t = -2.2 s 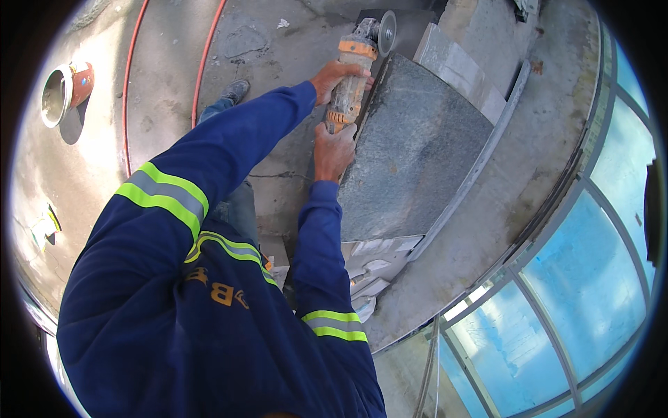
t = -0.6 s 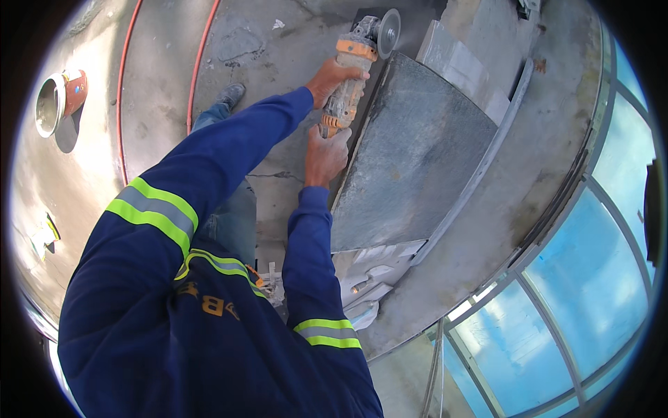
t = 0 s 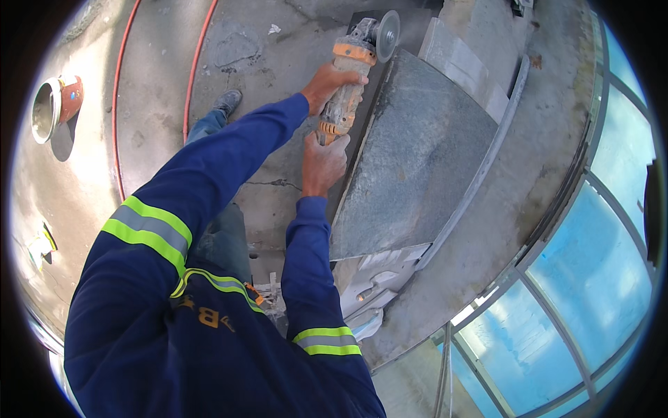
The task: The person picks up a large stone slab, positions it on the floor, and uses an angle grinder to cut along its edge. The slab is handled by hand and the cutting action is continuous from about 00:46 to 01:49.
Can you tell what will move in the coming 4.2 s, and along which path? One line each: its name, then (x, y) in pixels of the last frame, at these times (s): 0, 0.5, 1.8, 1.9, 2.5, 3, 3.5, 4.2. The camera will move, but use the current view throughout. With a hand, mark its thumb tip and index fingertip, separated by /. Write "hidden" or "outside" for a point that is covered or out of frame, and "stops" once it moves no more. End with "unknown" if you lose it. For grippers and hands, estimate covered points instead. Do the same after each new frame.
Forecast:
orange and grey angle grinder: (345, 88) (352, 79) (353, 74) (353, 77) (347, 88) (353, 80) (352, 81) (347, 89)
left hand: (366, 80)/(364, 73) (373, 69)/(370, 64) (376, 66)/(372, 62) (375, 68)/(370, 63) (369, 81)/(364, 73) (376, 71)/(372, 66) (372, 74)/(368, 67) (369, 81)/(365, 75)
right hand: (316, 134)/(334, 142) (324, 125)/(341, 132) (325, 121)/(342, 127) (324, 123)/(341, 129) (316, 135)/(335, 141) (323, 126)/(340, 133) (320, 128)/(338, 135) (317, 136)/(335, 141)

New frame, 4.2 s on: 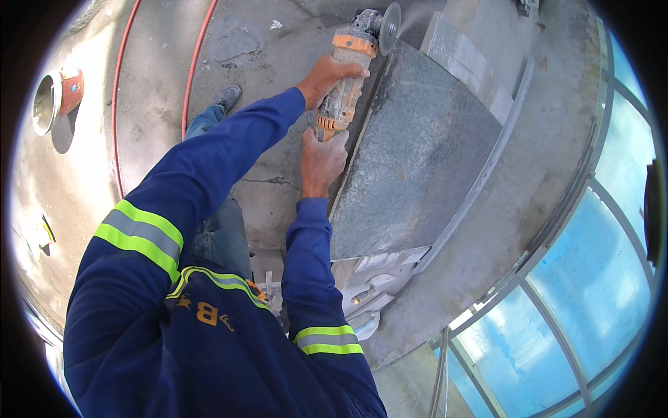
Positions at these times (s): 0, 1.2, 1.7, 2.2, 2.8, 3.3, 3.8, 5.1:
right hand: (313, 131)/(332, 137) (311, 132)/(330, 140) (312, 133)/(331, 140) (317, 126)/(335, 132) (316, 126)/(333, 133) (313, 126)/(335, 137) (305, 145)/(323, 156) (307, 144)/(323, 153)

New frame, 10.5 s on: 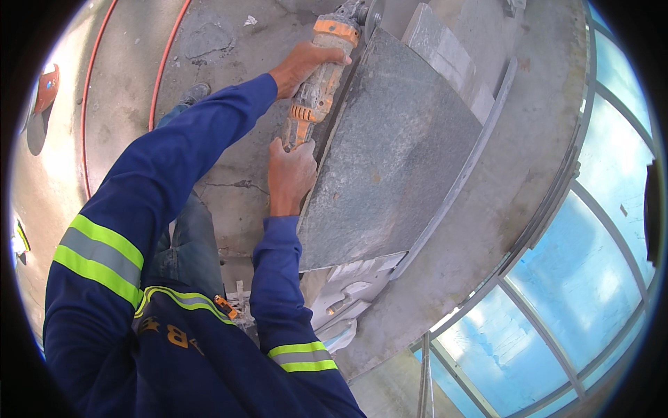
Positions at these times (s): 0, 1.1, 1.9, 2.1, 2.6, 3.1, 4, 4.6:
orange and grey angle grinder: (323, 71) (310, 90) (318, 76) (315, 82) (308, 93) (313, 84) (310, 89) (308, 93)
left hand: (348, 62)/(343, 61) (338, 77)/(333, 75) (345, 66)/(340, 65) (342, 71)/(337, 70) (335, 82)/(330, 77) (340, 74)/(335, 72) (337, 79)/(332, 75) (335, 81)/(330, 78)
right hand: (280, 141)/(297, 151) (271, 159)/(289, 166) (276, 144)/(294, 154) (273, 151)/(290, 160) (267, 161)/(285, 169) (272, 153)/(289, 162) (269, 158)/(290, 163) (267, 161)/(285, 169)

